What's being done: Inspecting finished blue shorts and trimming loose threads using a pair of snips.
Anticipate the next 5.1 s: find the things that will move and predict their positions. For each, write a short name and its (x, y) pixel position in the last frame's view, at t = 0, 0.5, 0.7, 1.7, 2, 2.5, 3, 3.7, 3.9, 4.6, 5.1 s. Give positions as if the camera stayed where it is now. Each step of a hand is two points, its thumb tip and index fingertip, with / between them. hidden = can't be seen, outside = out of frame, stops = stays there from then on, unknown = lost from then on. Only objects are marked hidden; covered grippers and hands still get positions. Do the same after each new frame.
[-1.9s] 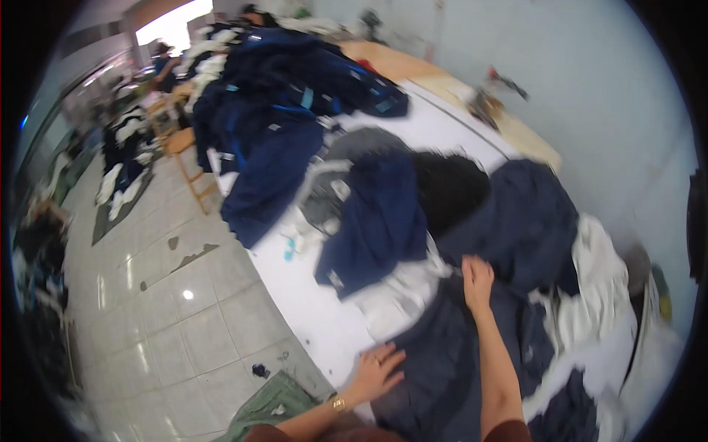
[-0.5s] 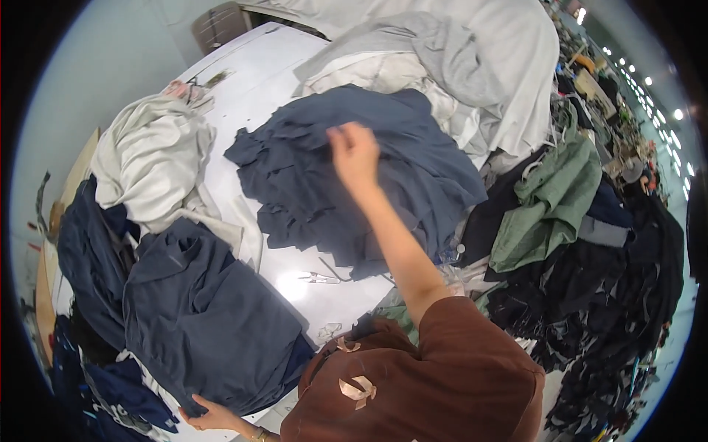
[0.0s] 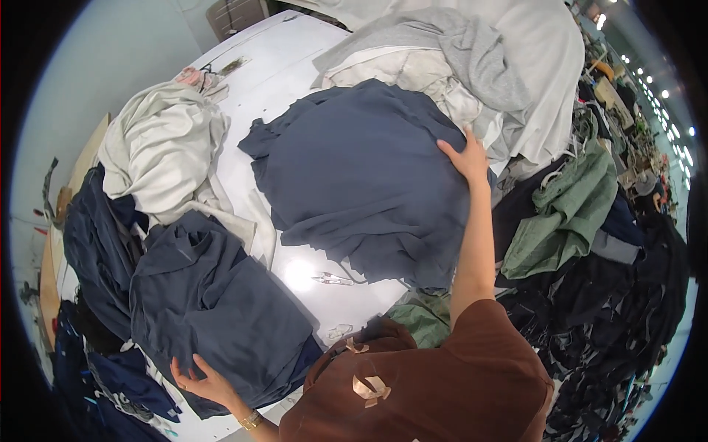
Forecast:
blue shorts with grey drawstring: (365, 171) (222, 242) (144, 292) (215, 343) (214, 342) (210, 342) (207, 329) (200, 335) (200, 332) (205, 329) (209, 338)
left hand: (190, 357)/(172, 359) (154, 308)/(194, 258) (39, 321)/(35, 300) (266, 387)/(252, 380) (267, 380)/(254, 377) (264, 379)/(252, 378) (253, 377)/(247, 382) (236, 376)/(231, 363) (233, 373)/(224, 358) (235, 380)/(220, 361) (251, 397)/(245, 385)
right hand: (438, 140)/(462, 129) (253, 218)/(263, 236) (84, 247)/(69, 276) (265, 352)/(255, 356) (260, 349)/(254, 350) (258, 361)/(250, 363) (277, 332)/(270, 331) (252, 368)/(252, 367) (243, 352)/(226, 350) (267, 336)/(258, 332) (284, 315)/(273, 316)

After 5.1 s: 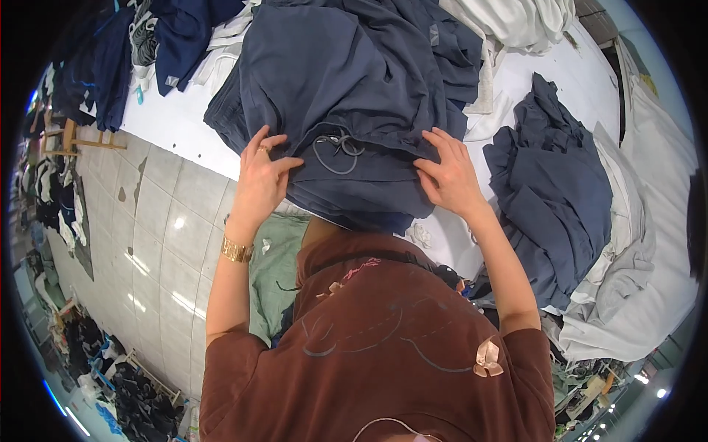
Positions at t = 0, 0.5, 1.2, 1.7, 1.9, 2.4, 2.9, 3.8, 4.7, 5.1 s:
blue shorts with grey drawstring: (343, 88) (344, 86) (446, 3) (519, 29) (562, 36) (361, 75) (350, 84) (353, 9) stops
blue shorts with elastic waistband: hidden hidden hidden hidden hidden (571, 193) (571, 193) (560, 214) (596, 265) (597, 204)
left hand: (283, 169)/(300, 156) (286, 173)/(269, 168) unknown
right hand: (423, 175)/(419, 163) (433, 169)/(444, 154) unknown

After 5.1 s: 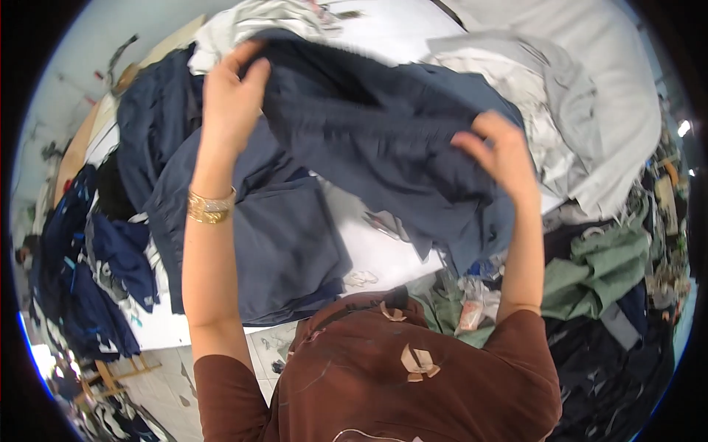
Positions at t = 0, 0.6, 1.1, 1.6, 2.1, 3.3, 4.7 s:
blue shorts with elastic waistband: (382, 138) (245, 245) (262, 245) (267, 241) (265, 238) (237, 238) (230, 242)
red-handled thread snips: (379, 223) (379, 223) (379, 223) (379, 223) (379, 223) (283, 219) (276, 212)
left hand: (265, 64)/(268, 45) (177, 244)/(177, 257) (240, 252)/(232, 260) (239, 253)/(232, 261) (240, 243)/(229, 245) (256, 228)/(258, 230) (263, 231)/(265, 228)
right hand: (457, 146)/(476, 138) (305, 147)/(301, 136) (281, 239)/(281, 233) (306, 169)/(310, 167) (341, 174)/(342, 166) (276, 224)/(276, 220) (269, 216)/(269, 214)

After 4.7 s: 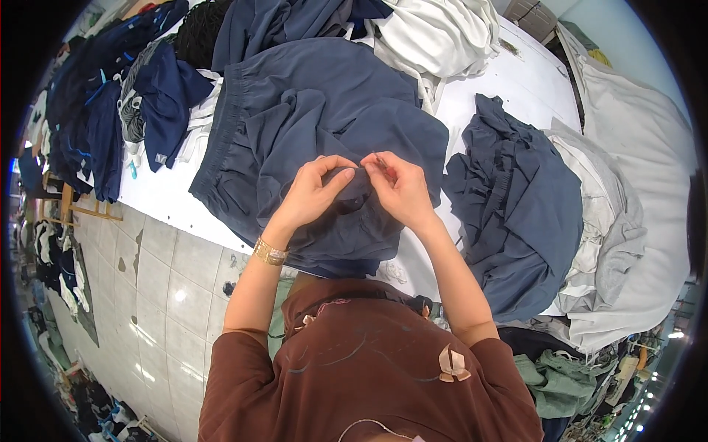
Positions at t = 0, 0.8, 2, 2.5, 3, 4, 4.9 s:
blue shorts with elastic waistband: (348, 171) (351, 172) (355, 170) (354, 170) (354, 169) (362, 181) (362, 181)
red-handled thread snips: (384, 169) (393, 172) (383, 197) (383, 196) (380, 194) (433, 160) (427, 162)
left hand: (351, 174)/(350, 172) (332, 177)/(330, 178) (345, 191)/(349, 189) (342, 187)/(342, 188) (344, 189)/(344, 190) (346, 167)/(337, 174) (352, 159)/(344, 172)
right hand: (368, 166)/(366, 163) (368, 194)/(369, 176) (378, 206)/(392, 194) (374, 208)/(394, 201) (375, 204)/(392, 199) (415, 159)/(422, 180) (408, 165)/(404, 177)

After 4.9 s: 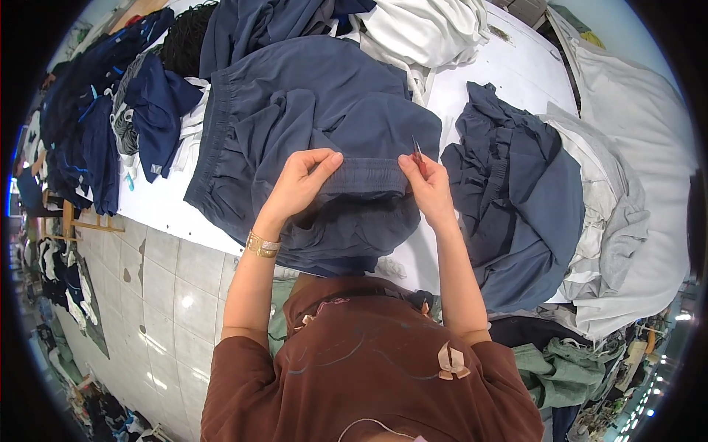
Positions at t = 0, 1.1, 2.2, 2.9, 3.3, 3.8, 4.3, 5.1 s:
red-handled thread snips: (418, 156) (390, 148) (374, 165) (382, 163) (376, 157) (347, 186) (382, 155) (386, 145)
left hand: (341, 158)/(335, 171) (336, 158)/(350, 164) (341, 160)/(348, 172) (333, 159)/(347, 164) (334, 155)/(337, 168) (340, 164)/(342, 160) (331, 151)/(344, 155) (342, 152)/(343, 162)
right hand: (400, 160)/(397, 172) (378, 157)/(382, 160) (366, 179)/(386, 167) (371, 174)/(391, 166) (364, 172)/(379, 167) (362, 180)/(360, 163) (375, 165)/(381, 166) (377, 158)/(379, 153)

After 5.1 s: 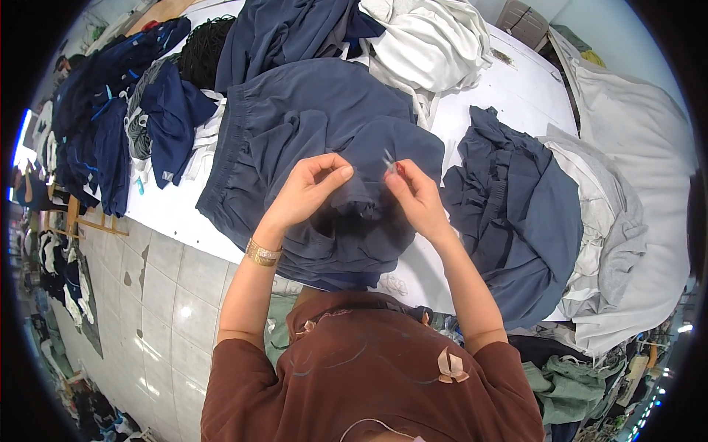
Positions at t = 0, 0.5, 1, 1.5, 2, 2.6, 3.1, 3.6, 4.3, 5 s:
red-handled thread snips: (392, 166) (384, 172) (392, 172) (385, 177) (379, 185) (394, 177) (394, 166) (383, 182) (448, 241) (450, 245)
left hand: (350, 171)/(351, 181) (356, 176)/(355, 164) (358, 188)/(361, 162) (357, 182)/(350, 172) (356, 181)/(350, 171) (350, 166)/(348, 161) (329, 156)/(332, 160) (344, 188)/(345, 180) (304, 175)/(299, 163) (304, 246)/(292, 226)
right hand: (383, 177)/(385, 173) (365, 182)/(363, 187) (368, 180)/(371, 183) (378, 183)/(388, 190) (370, 195)/(389, 200) (374, 181)/(377, 183) (375, 171)/(377, 180) (372, 175)/(380, 168) (442, 240)/(454, 229) (402, 211)/(413, 188)

